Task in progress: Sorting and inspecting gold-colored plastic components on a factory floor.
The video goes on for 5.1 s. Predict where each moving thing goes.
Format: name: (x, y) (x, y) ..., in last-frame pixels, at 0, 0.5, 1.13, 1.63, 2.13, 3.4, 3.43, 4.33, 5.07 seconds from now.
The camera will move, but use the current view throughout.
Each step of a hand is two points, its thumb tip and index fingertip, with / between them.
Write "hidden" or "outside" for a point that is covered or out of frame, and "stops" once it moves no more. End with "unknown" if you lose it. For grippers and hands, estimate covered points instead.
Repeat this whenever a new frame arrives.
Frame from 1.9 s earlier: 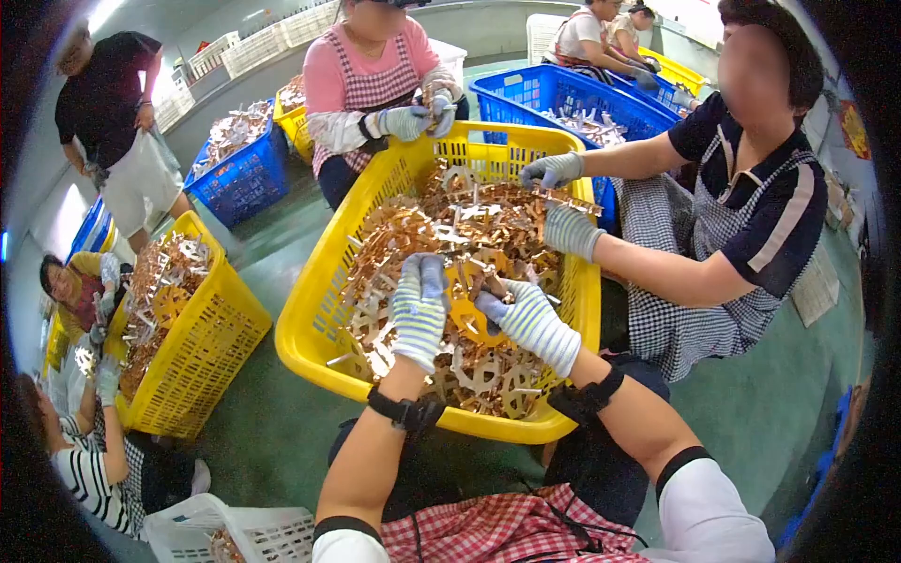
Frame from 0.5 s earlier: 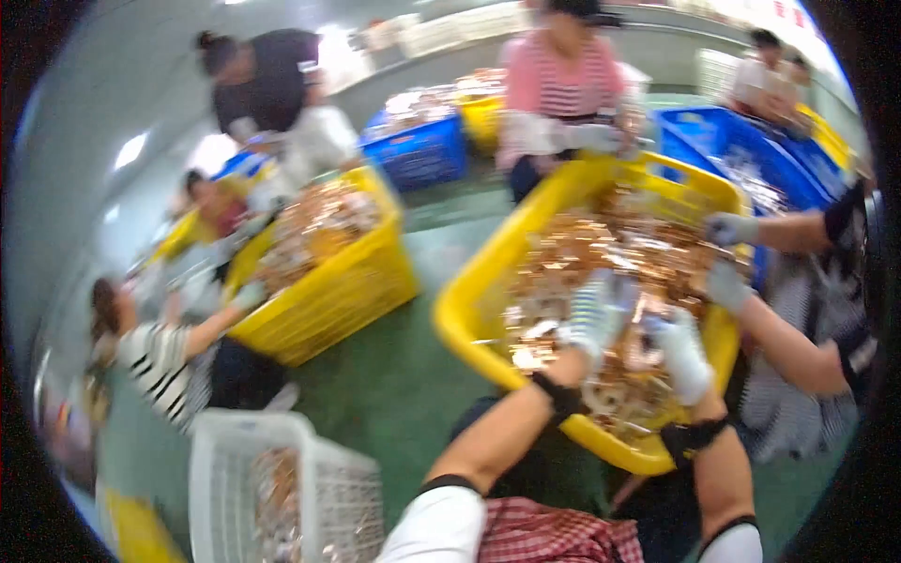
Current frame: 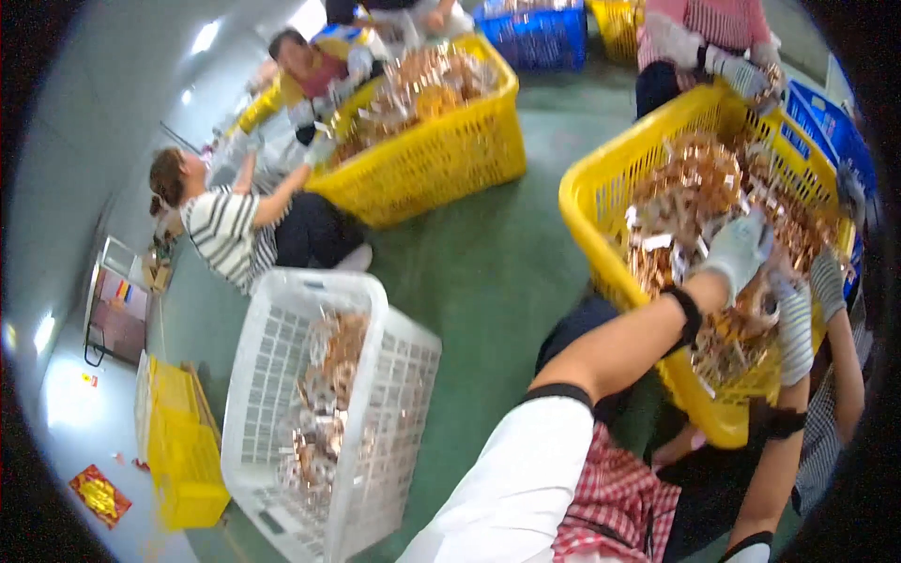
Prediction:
copper-gold plastic cutout plate: (764, 279) (755, 279) (772, 266) (763, 267) (775, 254) hidden hidden hidden hidden
left hand: (769, 238)/(759, 233) (759, 253)/(748, 242) (771, 248)/(756, 240) (761, 267)/(747, 262) (779, 248)/(759, 260) (359, 258)/(370, 250) (376, 241)/(386, 235) (711, 263)/(712, 247) (740, 240)/(748, 237)
right hand: (779, 277)/(775, 274) (750, 300)/(745, 289) (764, 273)/(764, 268) (760, 284)/(758, 287) (778, 269)/(773, 274) (804, 262)/(786, 258) (802, 256)/(785, 254) (782, 278)/(781, 266) (787, 271)/(789, 271)

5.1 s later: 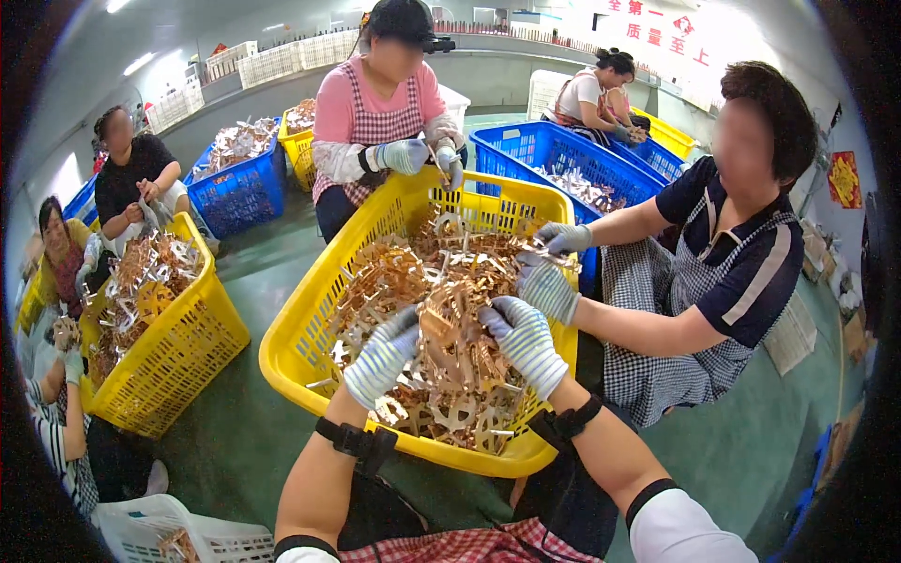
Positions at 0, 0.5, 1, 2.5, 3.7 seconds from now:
copper-gold plastic cutout plate: (450, 335) (455, 340) (450, 344) (440, 347) (445, 400)
left hand: (414, 326)/(425, 316) (437, 359)/(443, 345) (447, 373)/(441, 310) (417, 361)/(420, 342) (437, 388)/(442, 375)
right hand: (483, 314)/(488, 311) (481, 322)/(483, 318) (461, 351)/(466, 335) (479, 321)/(472, 329) (442, 368)/(440, 357)

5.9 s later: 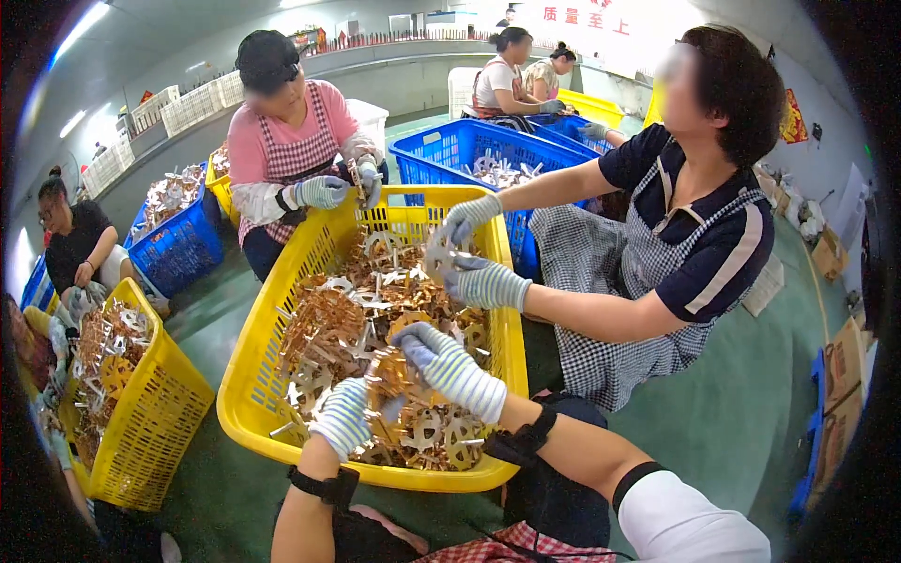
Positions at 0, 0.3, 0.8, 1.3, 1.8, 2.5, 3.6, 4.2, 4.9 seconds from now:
copper-gold plastic cutout plate: (391, 374) (392, 376) (388, 380) (391, 386) (391, 392) (390, 392) (355, 382) (371, 383) (370, 361)
left hand: (380, 403)/(379, 387) (399, 400)/(397, 385) (395, 405)/(389, 390) (384, 408)/(380, 370) (383, 422)/(380, 399) (379, 406)/(379, 392) (355, 389)/(344, 357) (371, 409)/(354, 374) (365, 415)/(362, 360)
right hand: (406, 341)/(401, 345) (406, 347)/(410, 343) (403, 350)/(400, 356) (394, 374)/(397, 380) (394, 368)/(398, 375) (394, 369)/(388, 367) (423, 340)/(420, 347) (378, 424)/(370, 408) (374, 425)/(378, 416)

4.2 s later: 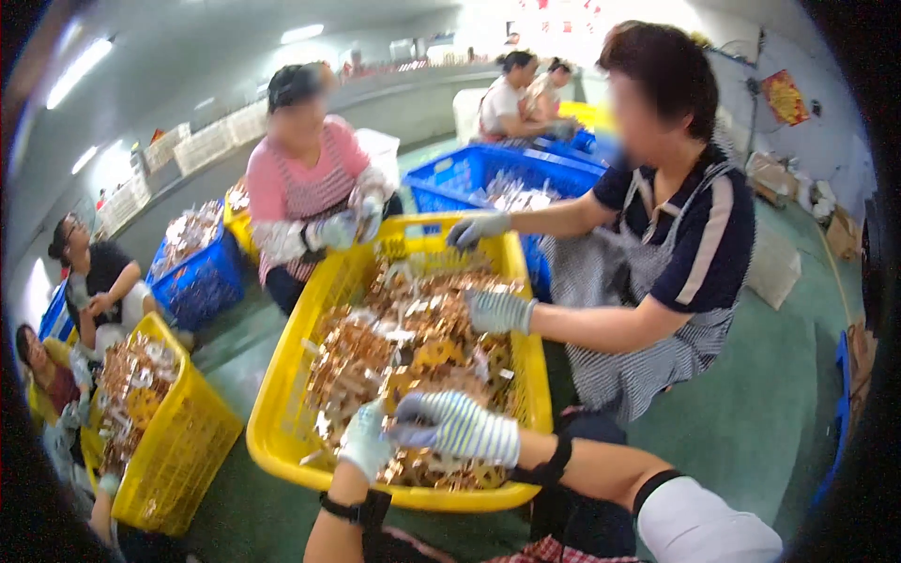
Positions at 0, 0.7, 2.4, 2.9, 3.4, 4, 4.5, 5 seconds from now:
copper-gold plastic cutout plate: (390, 405) (388, 384) outside hidden hidden hidden hidden hidden
round copper-gold plastic cutout plate: hidden hidden (428, 411) (423, 406) (426, 396) (444, 388) (447, 395) (452, 351)
right hand: (398, 442)/(390, 428) (395, 443)/(398, 435) (450, 412)/(448, 404) (448, 404)/(450, 400) (441, 408)/(444, 405) (457, 373)/(463, 370) (447, 382)/(454, 379) (467, 348)/(472, 346)

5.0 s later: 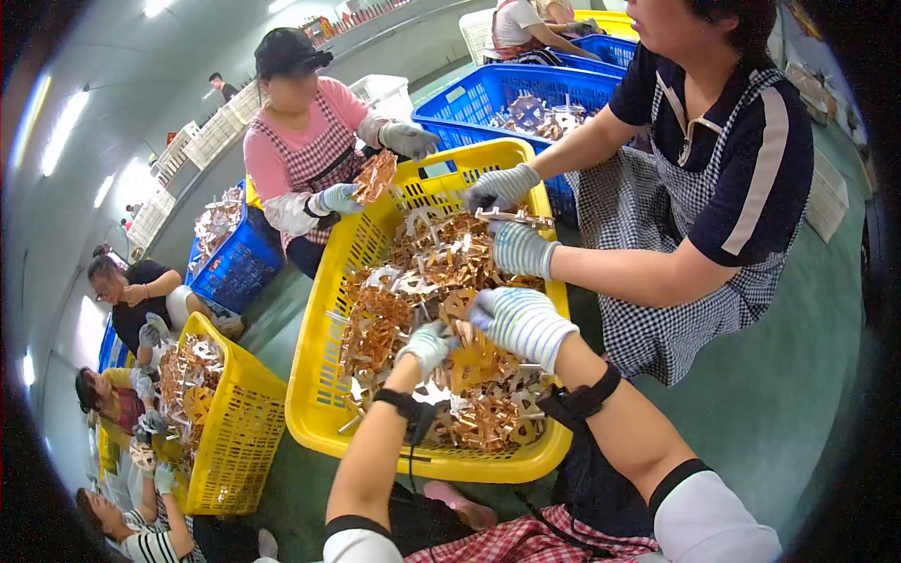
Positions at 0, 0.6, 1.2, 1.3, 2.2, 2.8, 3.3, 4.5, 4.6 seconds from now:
round copper-gold plastic cutout plate: (462, 318) (403, 335) (409, 373) (407, 375) (419, 365) (412, 373) (411, 337) (422, 323) (423, 323)
left hand: (459, 341)/(450, 332) (358, 345)/(347, 336) (358, 353)/(360, 355) (360, 354)/(362, 356) (386, 359)/(394, 359) (357, 343)/(373, 353) (359, 344)/(378, 353) (379, 358)/(396, 348) (375, 357)/(393, 349)
right hand: (475, 315)/(485, 309) (421, 375)/(414, 362) (429, 396)/(392, 356) (425, 395)/(389, 356) (424, 367)/(415, 351) (424, 393)/(399, 360) (432, 369)/(422, 354) (449, 344)/(439, 339) (448, 344)/(438, 339)

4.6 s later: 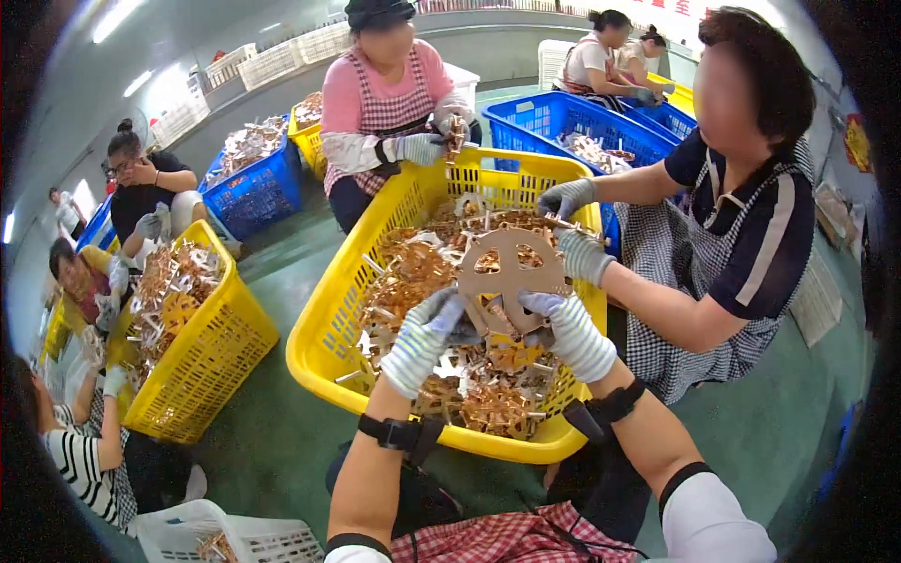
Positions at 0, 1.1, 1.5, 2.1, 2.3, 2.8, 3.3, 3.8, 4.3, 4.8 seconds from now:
round copper-gold plastic cutout plate: (511, 279) (479, 283) (504, 295) (491, 328) (479, 316) (491, 330) (472, 302) (469, 312) outside hidden
left hand: (458, 296)/(468, 297) (432, 293)/(425, 292) (457, 297)/(457, 287) (459, 311)/(455, 303) (460, 310)/(449, 301) (487, 315)/(467, 315) (462, 309)/(453, 316) (437, 333)/(435, 313) (170, 523)/(176, 519) (457, 314)/(459, 320)
right hand: (527, 304)/(516, 299) (484, 333)/(481, 307) (520, 332)/(517, 304) (474, 362)/(465, 329) (482, 342)/(480, 319) (482, 351)/(469, 333) (488, 313)/(486, 301) (522, 303)/(501, 297) (535, 272)/(504, 279) (545, 261)/(518, 269)

